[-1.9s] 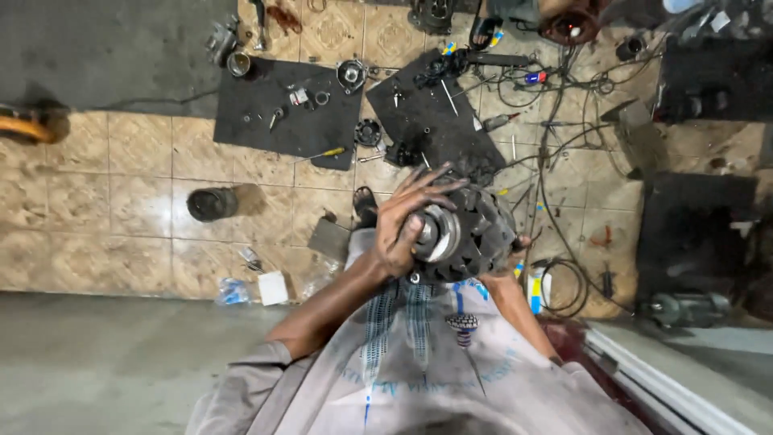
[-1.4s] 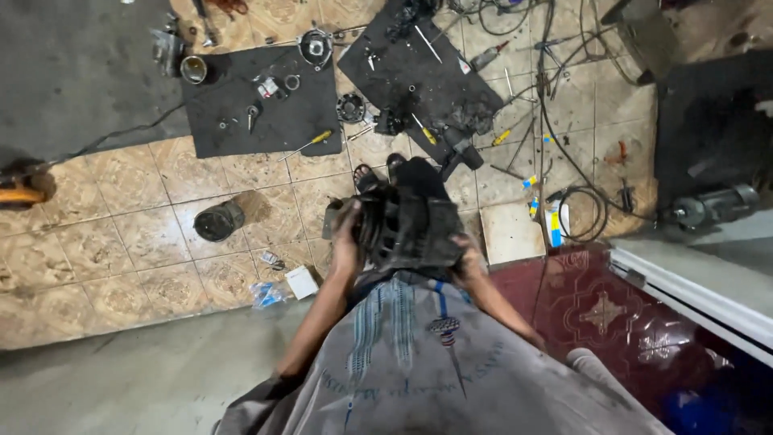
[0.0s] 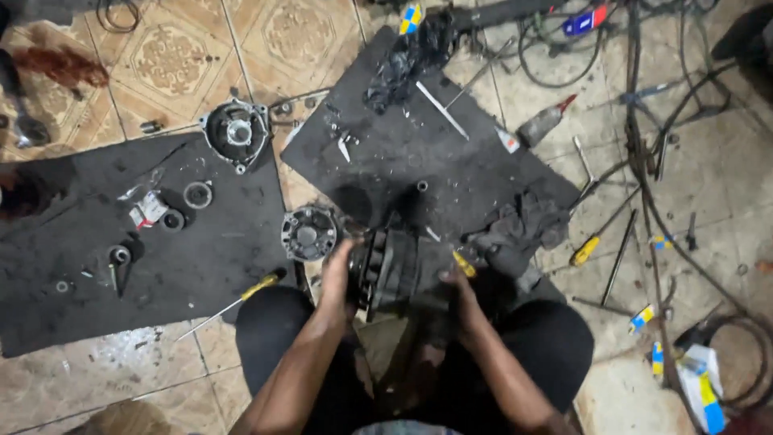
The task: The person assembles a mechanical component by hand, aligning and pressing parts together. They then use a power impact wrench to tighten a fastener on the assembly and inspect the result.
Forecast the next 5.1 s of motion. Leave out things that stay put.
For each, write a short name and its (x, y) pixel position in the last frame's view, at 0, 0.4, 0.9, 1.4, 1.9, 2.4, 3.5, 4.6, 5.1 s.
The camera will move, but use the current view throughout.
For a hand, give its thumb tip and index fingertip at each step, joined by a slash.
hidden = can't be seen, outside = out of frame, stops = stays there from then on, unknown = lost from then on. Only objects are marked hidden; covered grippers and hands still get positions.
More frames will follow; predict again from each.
complete grey alternator: (399, 273) (387, 277) (411, 317) outside (359, 368) (367, 368) outside (553, 352) (492, 197)
left hand: (352, 241)/(357, 247) (342, 248)/(345, 250) (304, 346)/(323, 332) outside outside outside outside (432, 417)/(414, 345) (464, 164)/(457, 168)
right hand: (447, 278)/(439, 279) (432, 272)/(421, 274) (491, 306)/(470, 280) (433, 404)/(414, 364) (465, 329)/(467, 282) (460, 315)/(469, 309) outside/(411, 403) (603, 394)/(624, 401) (527, 200)/(537, 176)

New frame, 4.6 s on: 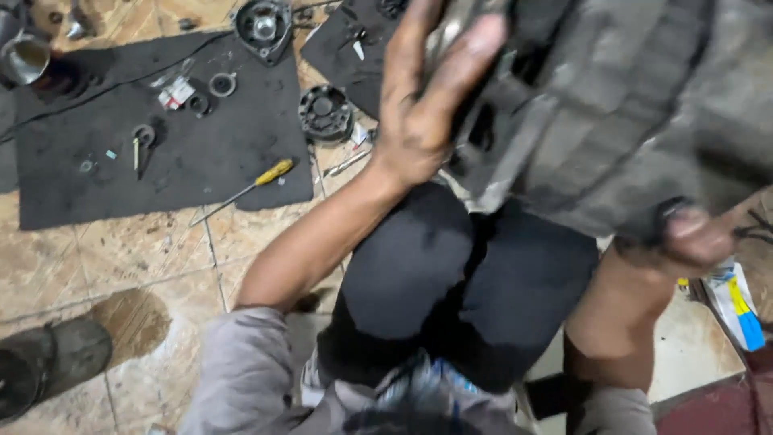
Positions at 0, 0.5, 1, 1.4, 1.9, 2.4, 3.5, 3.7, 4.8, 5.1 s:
complete grey alternator: (604, 109) (530, 86) (520, 121) (525, 104) (524, 97) (518, 101) (517, 58) stops
alternator rotor assembly with fan: hidden (399, 156) (399, 156) (399, 156) (399, 156) (399, 156) (423, 148) (422, 150) (414, 149) (421, 129)
black grooved pulley: hidden (427, 151) (427, 151) (427, 151) (427, 151) hidden (453, 143) (451, 143) (447, 143) (455, 127)
left hand: (480, 45)/outside (503, 23)/(494, 45) (491, 74)/(480, 87) (500, 59)/(488, 75) (503, 62)/(493, 83) (486, 54)/(468, 64) (448, 74)/(437, 85) (449, 79)/(437, 86) (456, 94)/(441, 94) (459, 90)/(443, 88)
right hand: (654, 234)/(679, 241) (568, 92)/(579, 70) (550, 123)/(546, 122) (546, 93)/(555, 86) (543, 88)/(546, 77) (537, 75)/(554, 70) (461, 135)/(469, 121) (458, 137)/(467, 118) (466, 102)/(460, 119) (458, 117)/(468, 102)

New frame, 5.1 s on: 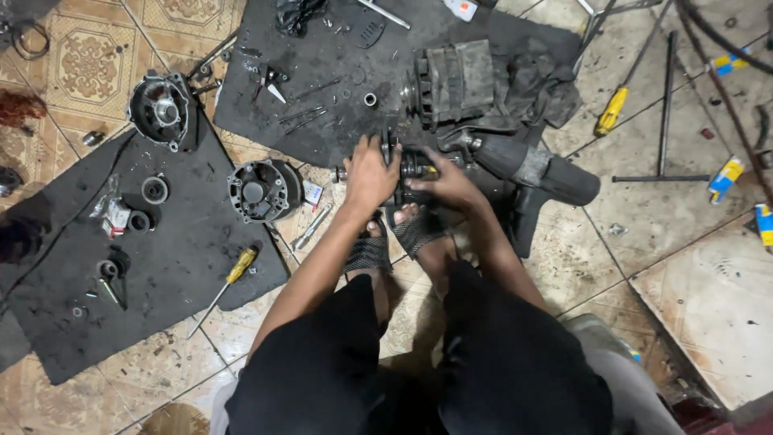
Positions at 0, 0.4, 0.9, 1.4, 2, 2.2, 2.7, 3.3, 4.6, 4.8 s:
right hand: (404, 193)/(416, 153) (416, 161)/(421, 162) (419, 181)/(423, 165) (415, 162)/(437, 165) (419, 162)/(436, 175) (420, 160)/(436, 177) (416, 163)/(429, 173) (427, 163)/(426, 155) (413, 176)/(423, 158) (414, 166)/(430, 166)

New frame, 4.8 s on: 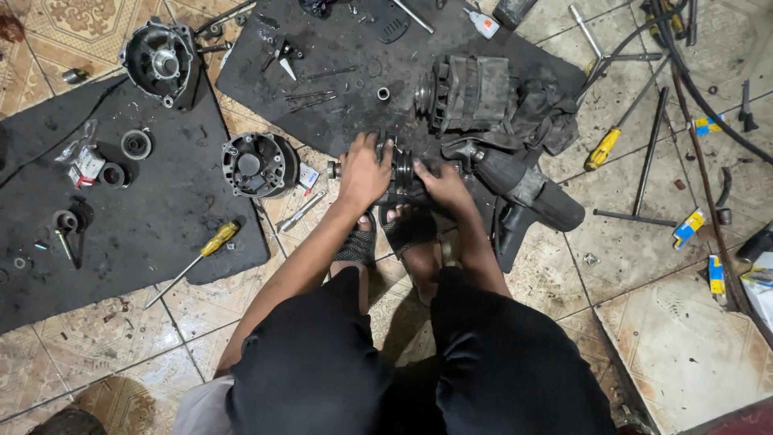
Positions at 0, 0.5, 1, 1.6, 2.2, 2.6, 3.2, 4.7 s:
black grooved pulley: (405, 172) (403, 172) (405, 172) (428, 178) (427, 176) (429, 175) (404, 175) (409, 174)
left hand: (389, 144)/(379, 141) (387, 144)/(376, 142) (389, 143)/(379, 140) (408, 168)/(378, 142) (407, 171)/(380, 140) (406, 171)/(381, 139) (397, 139)/(376, 140) (381, 140)/(380, 139)

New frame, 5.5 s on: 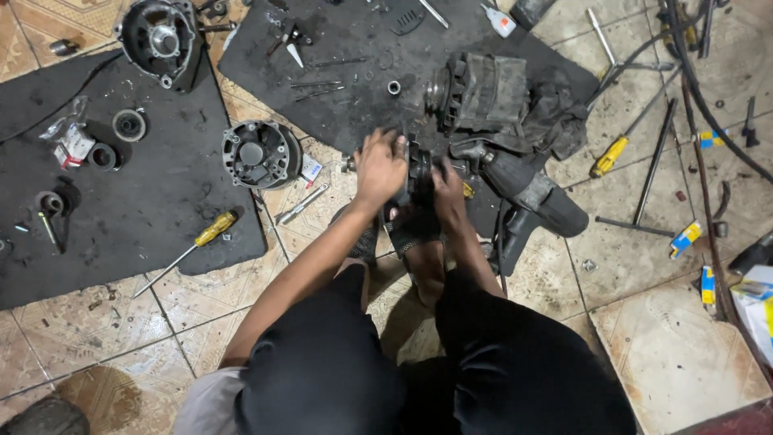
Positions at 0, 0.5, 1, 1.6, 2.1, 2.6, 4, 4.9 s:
left hand: (402, 137)/(396, 135) (398, 138)/(397, 136) (400, 138)/(397, 135) (404, 146)/(401, 142) (400, 144)/(399, 142) (401, 144)/(398, 142) (419, 172)/(391, 144) (404, 147)/(396, 143)
right hand: (432, 168)/(432, 157) (418, 178)/(432, 149) (414, 187)/(422, 150) (417, 160)/(420, 161) (412, 184)/(420, 153) (411, 195)/(419, 157) (426, 168)/(423, 165) (427, 169)/(423, 177)

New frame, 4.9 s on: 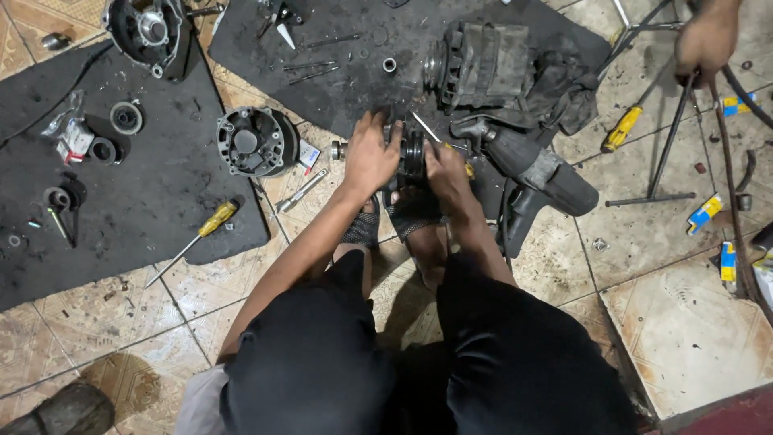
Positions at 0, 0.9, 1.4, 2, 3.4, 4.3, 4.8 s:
metal wrench socket: (465, 128) (465, 128) (465, 128) (465, 128) (465, 128) (450, 153) (440, 150)
right hand: (424, 148)/(421, 157) (426, 147)/(423, 153) (423, 148)/(431, 140) (423, 147)/(419, 161) (476, 139)/(493, 122) (448, 166)/(458, 160) (430, 162)/(438, 154)

